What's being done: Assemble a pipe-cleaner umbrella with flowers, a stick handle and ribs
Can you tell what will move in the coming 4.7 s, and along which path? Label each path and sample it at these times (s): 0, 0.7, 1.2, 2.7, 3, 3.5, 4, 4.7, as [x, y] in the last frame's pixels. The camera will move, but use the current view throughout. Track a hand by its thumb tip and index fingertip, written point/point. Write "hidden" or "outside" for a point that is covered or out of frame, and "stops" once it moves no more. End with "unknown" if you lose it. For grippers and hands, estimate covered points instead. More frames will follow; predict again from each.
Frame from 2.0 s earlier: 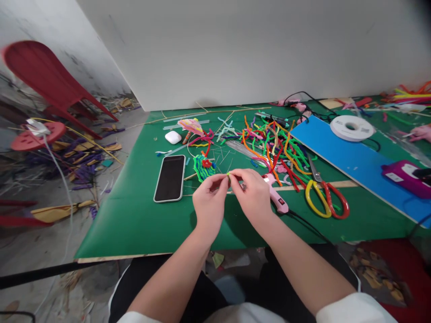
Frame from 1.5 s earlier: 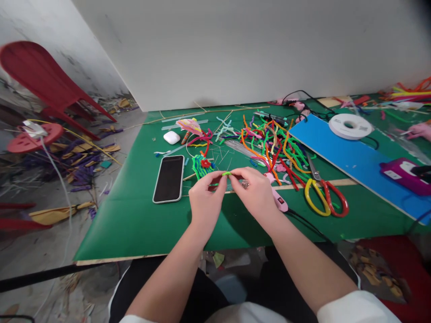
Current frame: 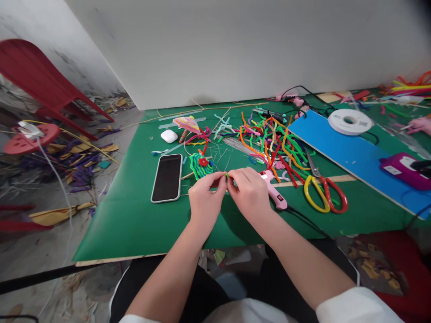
left hand: [224, 178]/[227, 175] [225, 177]/[226, 174] [224, 179]/[223, 164] [223, 178]/[225, 174] [224, 179]/[227, 174] [223, 176]/[223, 168] [225, 174]/[224, 172] [207, 173]/[209, 165]
right hand: [231, 177]/[227, 180] [230, 176]/[225, 176] [230, 176]/[225, 173] [230, 176]/[226, 178] [230, 176]/[226, 179] [229, 175]/[224, 174] [229, 175]/[227, 178] [237, 171]/[234, 173]

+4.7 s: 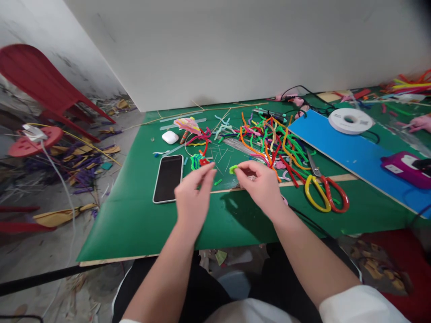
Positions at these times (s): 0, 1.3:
lime green pipe-cleaner flower: [233, 170] [230, 211]
green and blue pipe-cleaner umbrella canopy: [198, 162] [180, 170]
pink hot glue gun: [284, 200] [263, 185]
left hand: [208, 173]/[210, 165] [187, 177]/[180, 174]
right hand: [238, 171]/[235, 173] [263, 187]/[272, 190]

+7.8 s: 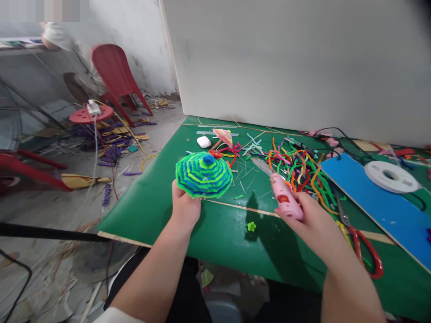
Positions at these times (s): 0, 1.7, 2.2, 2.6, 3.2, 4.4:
lime green pipe-cleaner flower: [251, 227] [273, 239] [273, 236] [270, 231] [267, 219] [242, 196]
green and blue pipe-cleaner umbrella canopy: [204, 175] hidden hidden hidden [249, 205] [247, 200]

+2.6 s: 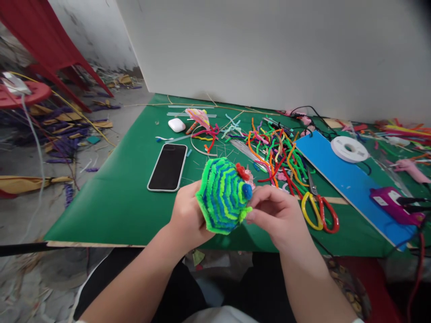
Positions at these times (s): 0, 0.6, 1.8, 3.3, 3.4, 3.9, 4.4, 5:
lime green pipe-cleaner flower: [245, 214] [243, 201] [218, 181] [223, 170] [223, 170] [220, 159] [217, 156] [214, 159]
green and blue pipe-cleaner umbrella canopy: hidden [225, 189] [223, 184] [202, 173] [201, 173] [194, 172] [201, 164] [202, 162]
pink hot glue gun: [250, 178] [250, 178] [250, 178] [312, 186] [314, 191] [304, 195] [290, 177] [277, 179]
right hand: [242, 213]/[248, 209] [251, 198]/[257, 204] [277, 203]/[276, 189] [325, 211]/[284, 199] [325, 224]/[283, 209] [308, 226]/[269, 208] [289, 198]/[264, 196] [273, 197]/[256, 199]

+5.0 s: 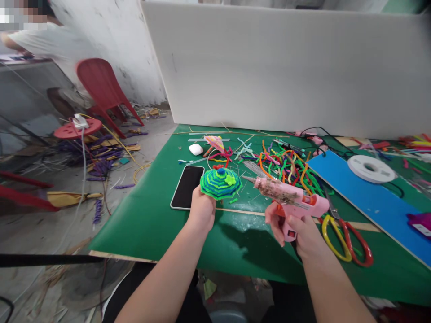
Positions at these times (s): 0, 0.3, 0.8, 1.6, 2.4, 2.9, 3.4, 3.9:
lime green pipe-cleaner flower: [230, 180] [233, 187] [235, 192] stops
green and blue pipe-cleaner umbrella canopy: [220, 183] [213, 189] [212, 193] stops
pink hot glue gun: [290, 200] [299, 215] [297, 216] stops
left hand: [224, 186]/[220, 177] [217, 192]/[211, 182] [208, 191]/[209, 192] [199, 186]/[209, 193] [206, 190]/[209, 191] [205, 190]/[209, 194] unknown
right hand: [287, 218]/[271, 219] [291, 242]/[272, 231] [288, 243]/[269, 235] [287, 244]/[269, 239] [282, 242]/[272, 243] [281, 241]/[272, 245] stops

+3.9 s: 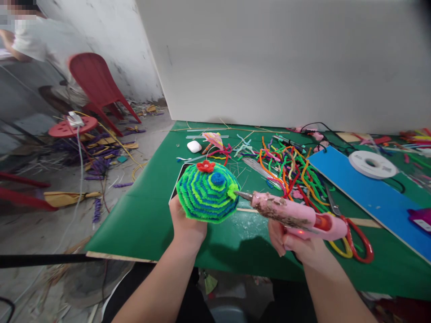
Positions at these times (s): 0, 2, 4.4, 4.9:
lime green pipe-cleaner flower: [233, 191] [233, 197] [229, 184] [210, 177]
green and blue pipe-cleaner umbrella canopy: [207, 192] [206, 195] [210, 183] [204, 180]
pink hot glue gun: [296, 216] [301, 224] hidden [254, 214]
left hand: [212, 195]/[206, 192] [190, 188]/[204, 195] [214, 189]/[208, 185] [211, 178]/[206, 172]
right hand: [281, 239]/[275, 246] [282, 251]/[271, 252] unknown

